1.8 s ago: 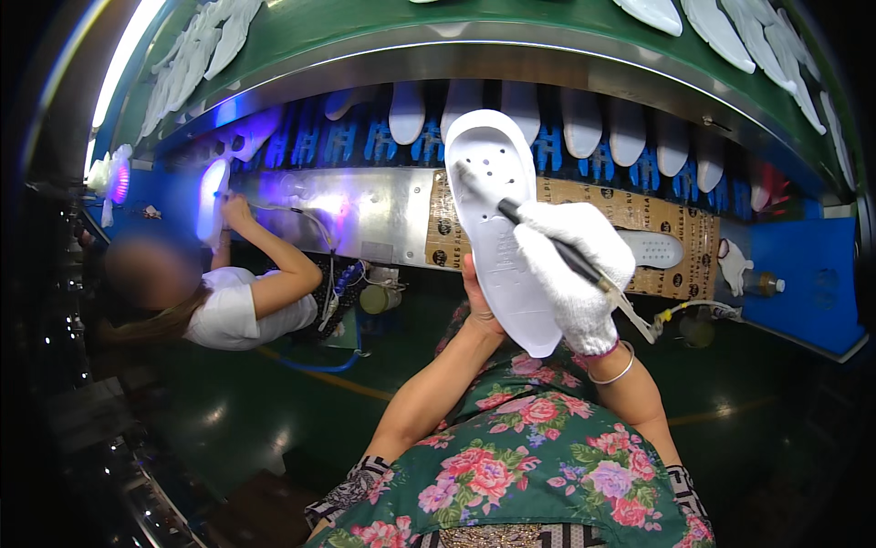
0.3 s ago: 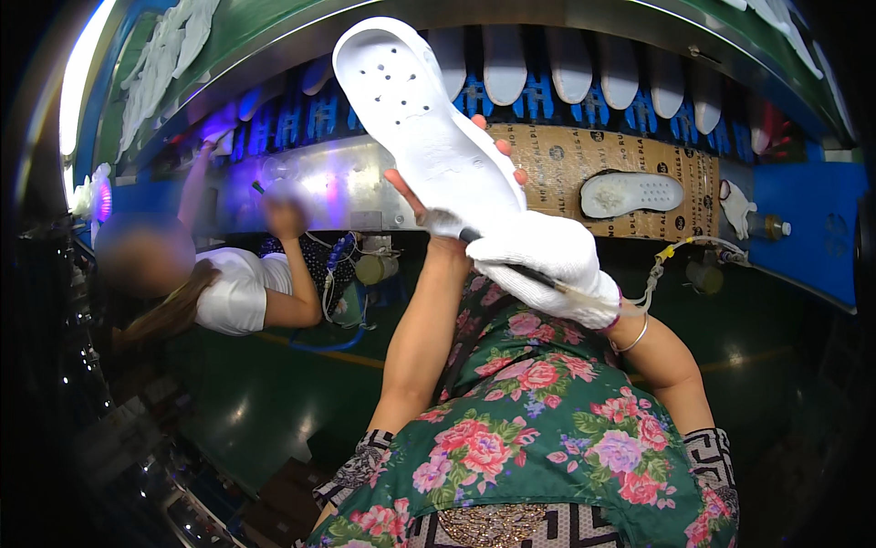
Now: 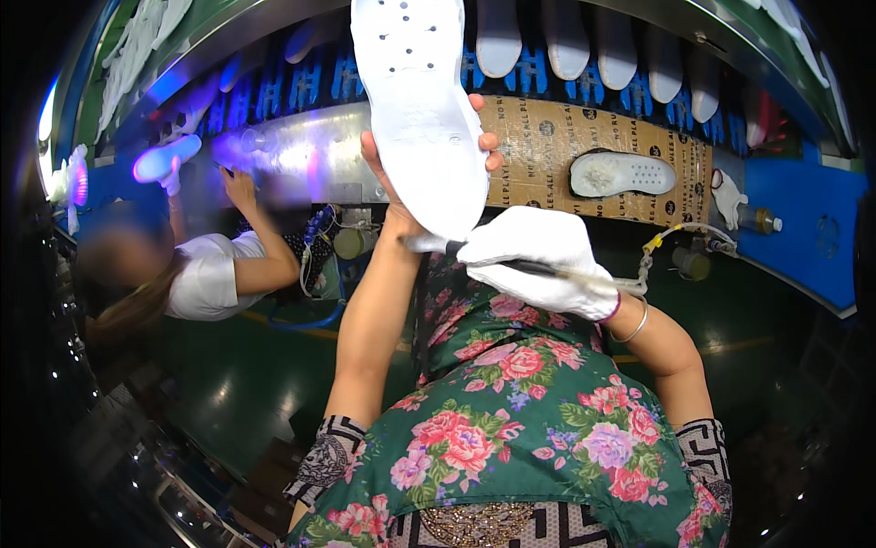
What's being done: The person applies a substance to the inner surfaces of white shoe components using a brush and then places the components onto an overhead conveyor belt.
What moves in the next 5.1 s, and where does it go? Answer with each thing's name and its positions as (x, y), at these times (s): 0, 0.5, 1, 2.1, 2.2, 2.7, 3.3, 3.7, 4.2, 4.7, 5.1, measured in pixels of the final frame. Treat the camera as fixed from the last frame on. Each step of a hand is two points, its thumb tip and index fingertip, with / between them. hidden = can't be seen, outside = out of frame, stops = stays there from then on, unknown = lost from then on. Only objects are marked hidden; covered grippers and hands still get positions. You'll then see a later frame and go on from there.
black-handled glue brush with tube: (479, 255) (522, 230) (480, 230) (559, 188) (608, 123) (669, 11) (571, 146) (554, 161) (582, 143) (492, 181) (477, 170)
white perforated shoe sole: (422, 103) (485, 91) (515, 99) (445, 121) (464, 126) (435, 140) hidden hidden hidden hidden hidden
white perforated shoe sole: (164, 3) (164, 3) (164, 3) (164, 3) (164, 3) (164, 3) (164, 3) (178, 26) (243, 155) (460, 247) (439, 214)
left hand: (349, 131)/(457, 82) (365, 84)/(482, 75) (411, 70)/(518, 72) (391, 147)/(456, 119) (412, 152)/(474, 130) (377, 184)/(470, 128) outside (194, 16)/(180, 17) (165, 193)/(153, 185) (414, 187)/(477, 174) (374, 198)/(485, 164)
right hand: (482, 267)/(473, 249) (494, 245)/(490, 228) (484, 254)/(479, 235) (570, 199)/(558, 187) (620, 129)/(609, 112) (698, 30)/(679, 2) (584, 144)/(581, 133) (564, 157)/(561, 147) (595, 140)/(587, 126) (509, 197)/(504, 178) (493, 198)/(487, 166)

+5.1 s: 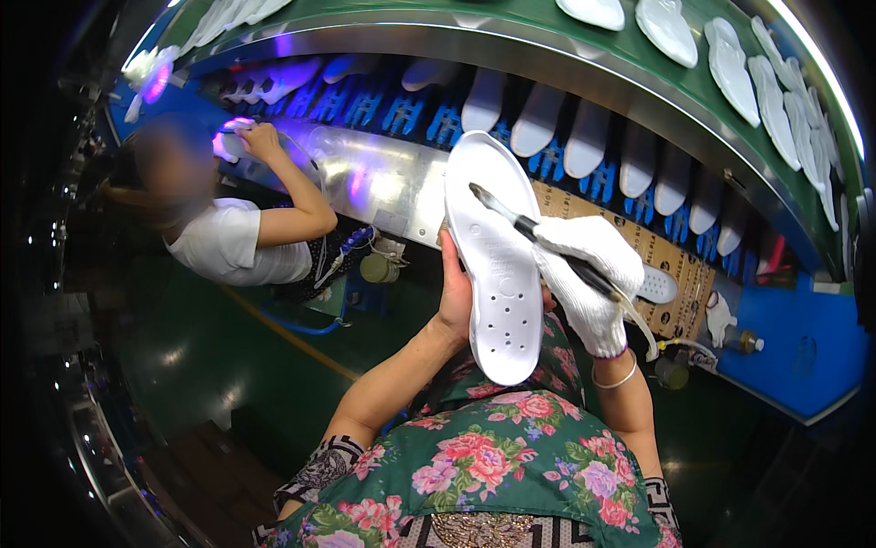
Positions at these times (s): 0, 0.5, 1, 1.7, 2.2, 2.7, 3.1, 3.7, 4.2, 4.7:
black-handled glue brush with tube: (537, 233) (531, 243) (541, 215) (506, 249) (480, 289) (485, 284) (479, 305) (490, 287) (474, 297) (505, 287)
white perforated shoe sole: (495, 258) (514, 264) (495, 249) (456, 211) (438, 192) (438, 181) (458, 176) (507, 188) (518, 226) (508, 219)
left hand: (434, 231)/(532, 235) (465, 240)/(535, 237) (434, 234)/(518, 233) (384, 213)/(488, 199) (373, 208)/(484, 191) (359, 192)/(461, 158) (376, 160)/(481, 156) (460, 145)/(524, 179) (528, 196)/(523, 207) (530, 183)/(533, 213)
right hand: (540, 257)/(545, 232) (536, 257)/(539, 240) (539, 242)/(539, 220) (504, 277)/(496, 256) (483, 303)/(478, 286) (484, 302)/(482, 286) (475, 316)/(469, 302) (486, 308)/(480, 294) (478, 314)/(469, 299) (505, 299)/(499, 283)

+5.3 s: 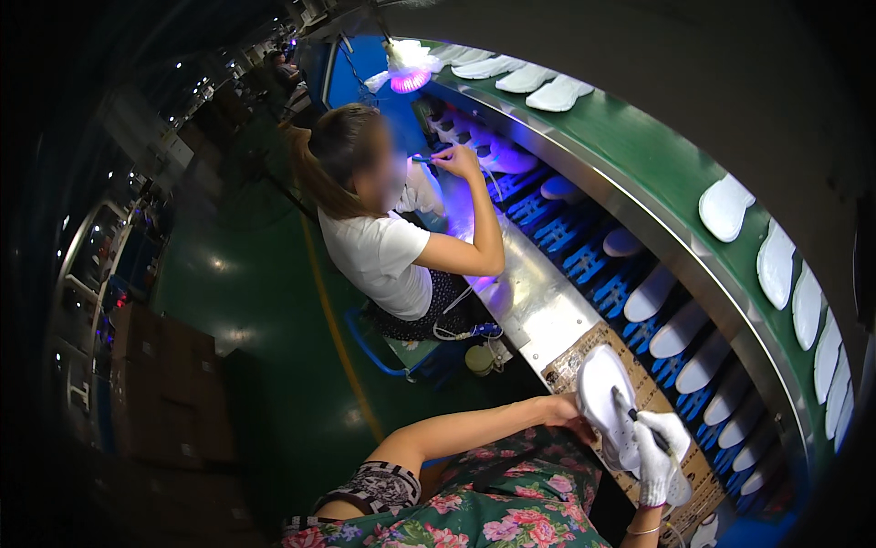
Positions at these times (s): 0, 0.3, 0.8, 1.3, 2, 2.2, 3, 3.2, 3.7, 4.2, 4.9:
black-handled glue brush with tube: (638, 418) (613, 440) (638, 437) (651, 429) (644, 428) (646, 428) (615, 438) (627, 431) (598, 454) (611, 440) (581, 453)
white perforated shoe sole: (612, 408) (599, 416) (622, 404) (631, 428) (633, 406) (627, 396) (642, 375) (640, 364) (653, 362) (674, 383) (680, 392)
left hand: (603, 407)/(613, 412) (577, 378)/(611, 393) (567, 388)/(629, 396) (590, 421)/(628, 425) (593, 395)/(630, 397) (582, 380)/(627, 381) (584, 354)/(648, 363) (585, 347)/(648, 364) (601, 338)/(657, 358) (640, 333)/(674, 383) (658, 344)/(679, 386)
right hand: (639, 428)/(645, 419) (608, 443)/(617, 437) (627, 453)/(641, 439) (627, 454)/(650, 430) (632, 441)/(645, 429) (635, 441)/(647, 430) (609, 448)/(616, 438) (609, 446)/(619, 433) (592, 461)/(600, 450) (597, 454)/(607, 440) (574, 470)/(582, 453)

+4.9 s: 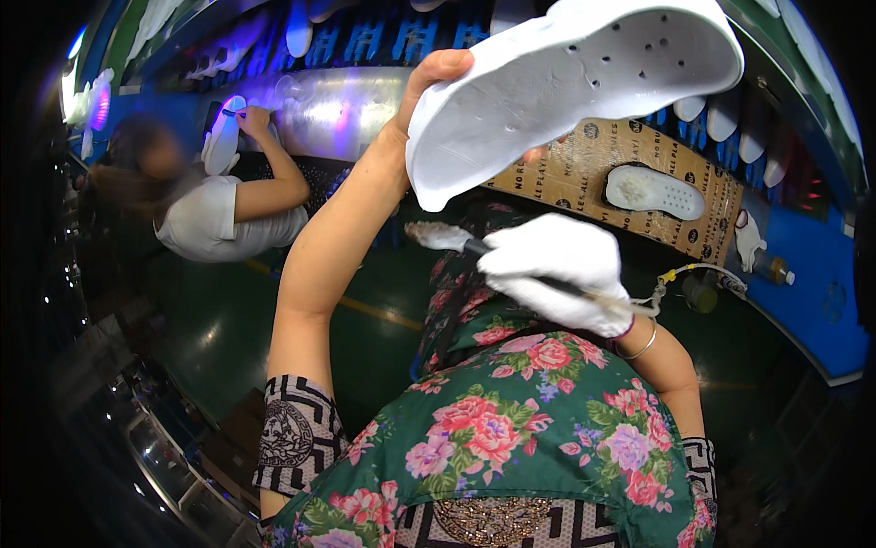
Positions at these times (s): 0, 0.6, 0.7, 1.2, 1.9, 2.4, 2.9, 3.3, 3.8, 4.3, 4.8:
black-handled glue brush with tube: (493, 255) (490, 230) (525, 175) (608, 163) (588, 176) (585, 169) (608, 143) (501, 153) (509, 129) (483, 147) (479, 127)
white perforated shoe sole: (561, 89) (467, 61) (479, 83) (403, 79) outside stops
white perforated shoe sole: outside outside outside outside outside outside (275, 93) (460, 221) (480, 173) (480, 171) (446, 146)
left hand: (458, 47)/(573, 81) (386, 53)/(512, 48) (400, 75)/(502, 71) (324, 131)/(466, 74) outside outside (188, 146)/(177, 144) (409, 128)/(445, 121) (411, 153)/(513, 130) (410, 151)/(505, 126) (376, 137)/(461, 102)
right hand: (504, 277)/(489, 258) (504, 238)/(499, 214) (530, 195)/(525, 173) (608, 178)/(604, 157) (595, 176)/(593, 164) (594, 167)/(593, 157) (622, 147)/(620, 132) (516, 172)/(511, 145) (520, 163)/(515, 126) (501, 163)/(493, 131) (479, 172)/(467, 140)

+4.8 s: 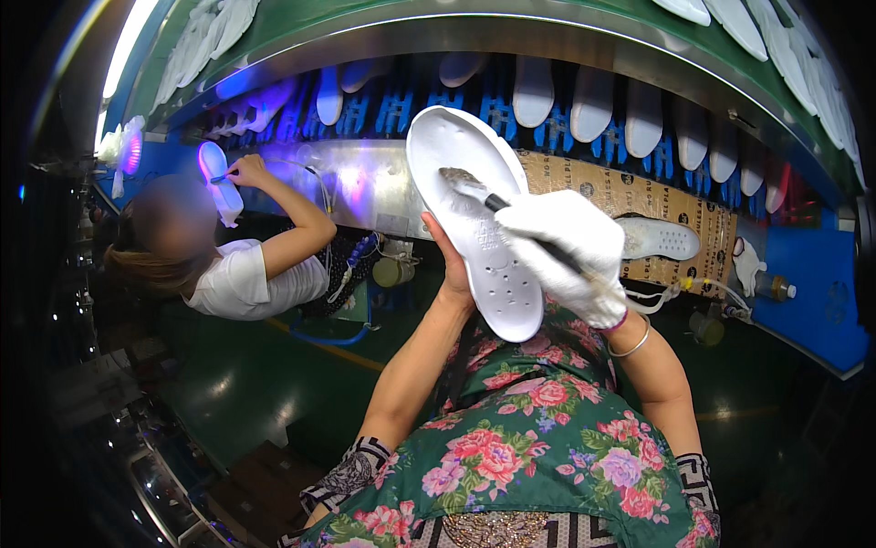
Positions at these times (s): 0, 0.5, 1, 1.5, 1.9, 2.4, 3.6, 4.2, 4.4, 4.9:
black-handled glue brush with tube: (509, 212) (482, 267) (486, 259) (470, 298) (487, 296) (484, 292) (540, 225) (519, 253) (522, 247) (523, 210)
white perforated shoe sole: (476, 223) (441, 211) (408, 188) (400, 183) (435, 174) (494, 192) (495, 230) (480, 222) (487, 222) (527, 224)
left hand: (413, 214)/(483, 179) (380, 215)/(487, 186) (353, 212)/(453, 163) (338, 195)/(434, 147) (351, 163)/(467, 143) (454, 144)/(521, 163) (494, 209)/(524, 203) (430, 247)/(504, 186) (424, 235)/(512, 191) (480, 249)/(540, 216)
right hand: (510, 249)/(500, 224) (491, 285)/(477, 268) (490, 284)/(482, 266) (480, 311)/(470, 296) (481, 313)/(472, 299) (488, 311)/(474, 299) (546, 235)/(542, 221) (528, 276)/(519, 253) (527, 273)/(525, 254) (529, 250)/(514, 214)

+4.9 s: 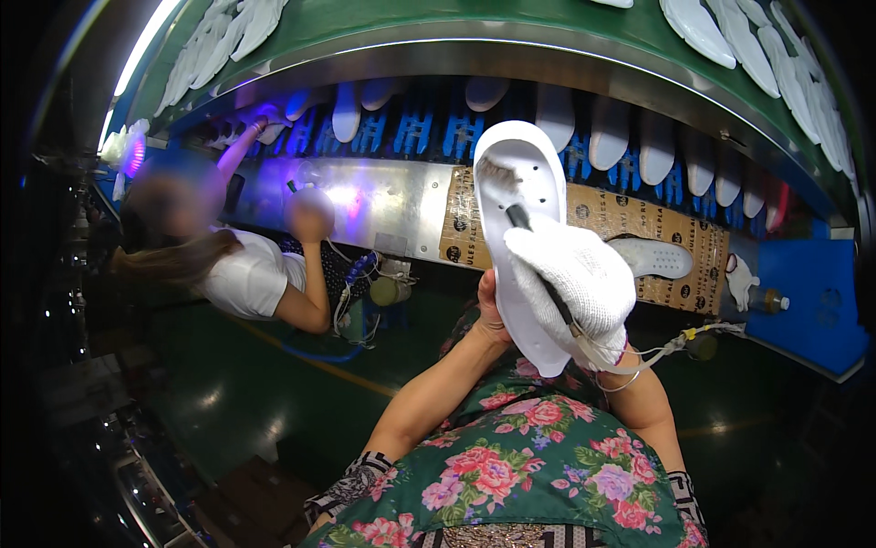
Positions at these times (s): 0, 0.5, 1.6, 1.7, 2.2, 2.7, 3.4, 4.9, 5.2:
black-handled glue brush with tube: (526, 233) (523, 235) (526, 268) (513, 294) (517, 288) (500, 312) (496, 300) (563, 231) (553, 236)
white perforated shoe sole: (527, 247) (496, 219) (472, 183) (469, 180) (486, 181) (529, 177) (509, 168) (353, 3) outside
left hand: (481, 271)/(538, 239) (453, 243)/(527, 200) (404, 211)/(513, 162) (401, 212)/(516, 167) (417, 182)/(517, 167) (445, 154)/(550, 167) (437, 151)/(532, 145) (366, 13)/(291, 15) outside
right hand: (530, 271)/(518, 237) (522, 256)/(525, 233) (524, 289)/(521, 270) (515, 316)/(510, 300) (519, 306)/(512, 295) (506, 335)/(492, 323) (502, 316)/(496, 302) (564, 229)/(561, 218) (558, 236)/(555, 225)

